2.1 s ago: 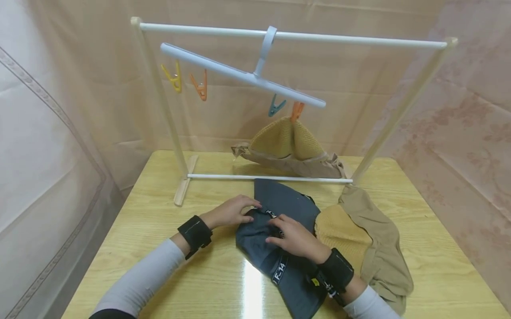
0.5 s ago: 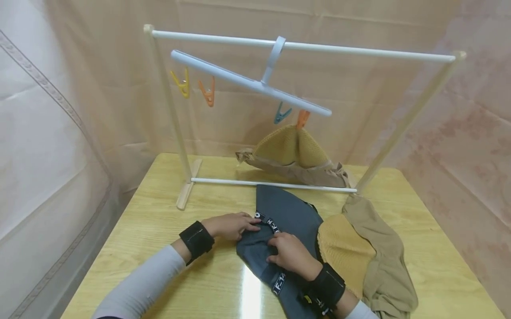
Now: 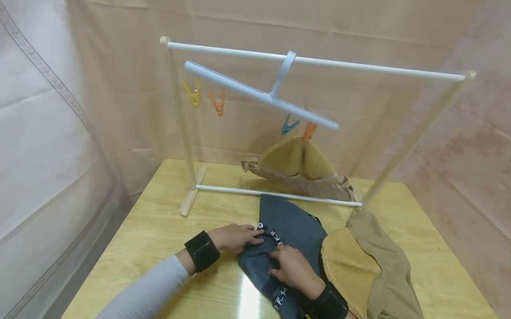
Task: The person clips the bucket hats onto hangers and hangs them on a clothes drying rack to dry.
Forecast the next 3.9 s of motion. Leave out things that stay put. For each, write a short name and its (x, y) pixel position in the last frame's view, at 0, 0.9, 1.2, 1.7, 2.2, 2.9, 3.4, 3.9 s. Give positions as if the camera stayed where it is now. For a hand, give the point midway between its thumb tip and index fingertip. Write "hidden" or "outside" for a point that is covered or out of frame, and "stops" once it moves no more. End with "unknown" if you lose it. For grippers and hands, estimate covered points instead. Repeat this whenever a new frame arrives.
left hand: (255, 244) (255, 247) (255, 247) (255, 246) (254, 245) (255, 243) (254, 238) (256, 233)
right hand: (270, 266) (271, 268) (271, 268) (271, 266) (272, 264) (274, 260) (275, 255) (278, 249)

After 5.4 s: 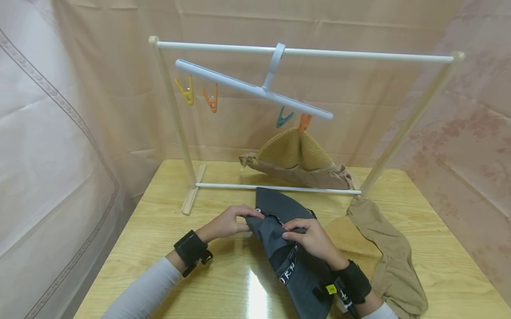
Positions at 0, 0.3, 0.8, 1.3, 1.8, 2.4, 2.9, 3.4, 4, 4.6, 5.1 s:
dark gray bucket hat with lettered band: (287, 245) (287, 246) (286, 246) (287, 245) (286, 246) (285, 246) (285, 247) (283, 246) (283, 243) (283, 238) (282, 234)
left hand: (261, 224) (263, 222) (262, 220) (261, 218) (263, 218) (261, 218) (261, 217) (261, 215) (262, 208) (262, 200) (263, 196)
right hand: (282, 233) (283, 233) (283, 231) (283, 230) (283, 231) (283, 230) (283, 230) (283, 229) (283, 224) (281, 218) (280, 215)

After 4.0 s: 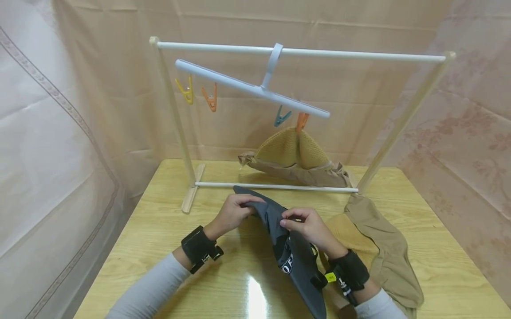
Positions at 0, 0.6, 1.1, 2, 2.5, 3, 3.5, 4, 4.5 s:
dark gray bucket hat with lettered band: (282, 239) (281, 234) (280, 231) (278, 222) (274, 216) (270, 212) (265, 207) (262, 204) (259, 200)
left hand: (261, 206) (261, 198) (261, 194) (261, 186) (260, 180) (257, 175) (255, 169) (253, 165) (251, 161)
right hand: (282, 221) (280, 215) (279, 212) (280, 203) (277, 197) (277, 191) (278, 185) (277, 183) (275, 180)

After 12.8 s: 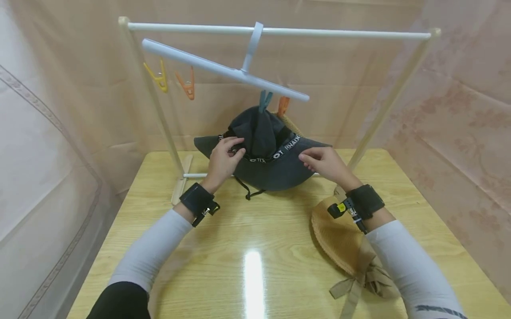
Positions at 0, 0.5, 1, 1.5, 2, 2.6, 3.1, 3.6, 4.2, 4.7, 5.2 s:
yellow woven bucket hat with khaki brim: (353, 242) (353, 242) (353, 242) (353, 242) (352, 242) (352, 244) (351, 244) (347, 251) (336, 257) (330, 258) (323, 256)
left hand: (245, 144) (249, 165) (252, 180) (252, 183) (251, 184) (251, 191) (251, 200) (251, 201) (250, 201) (251, 198) (254, 192)
right hand: (301, 158) (310, 177) (316, 197) (322, 215) (325, 229) (322, 231) (322, 232) (320, 232) (315, 230) (312, 227) (307, 223)

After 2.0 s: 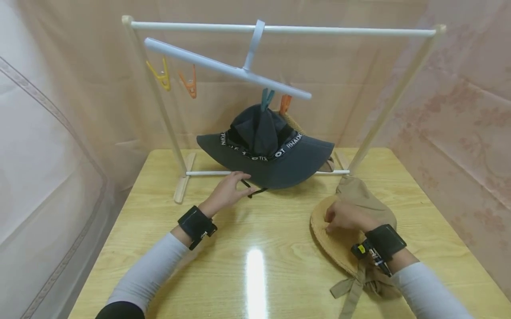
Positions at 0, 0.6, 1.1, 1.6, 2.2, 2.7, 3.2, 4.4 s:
yellow woven bucket hat with khaki brim: (354, 240) (354, 242) (354, 242) (349, 249) (338, 255) (332, 256) (325, 254) (311, 252)
left hand: (253, 183) (254, 189) (253, 198) (253, 199) (252, 199) (253, 197) (256, 191) (273, 193)
right hand: (327, 227) (324, 230) (324, 230) (323, 230) (318, 228) (314, 225) (310, 221) (295, 212)

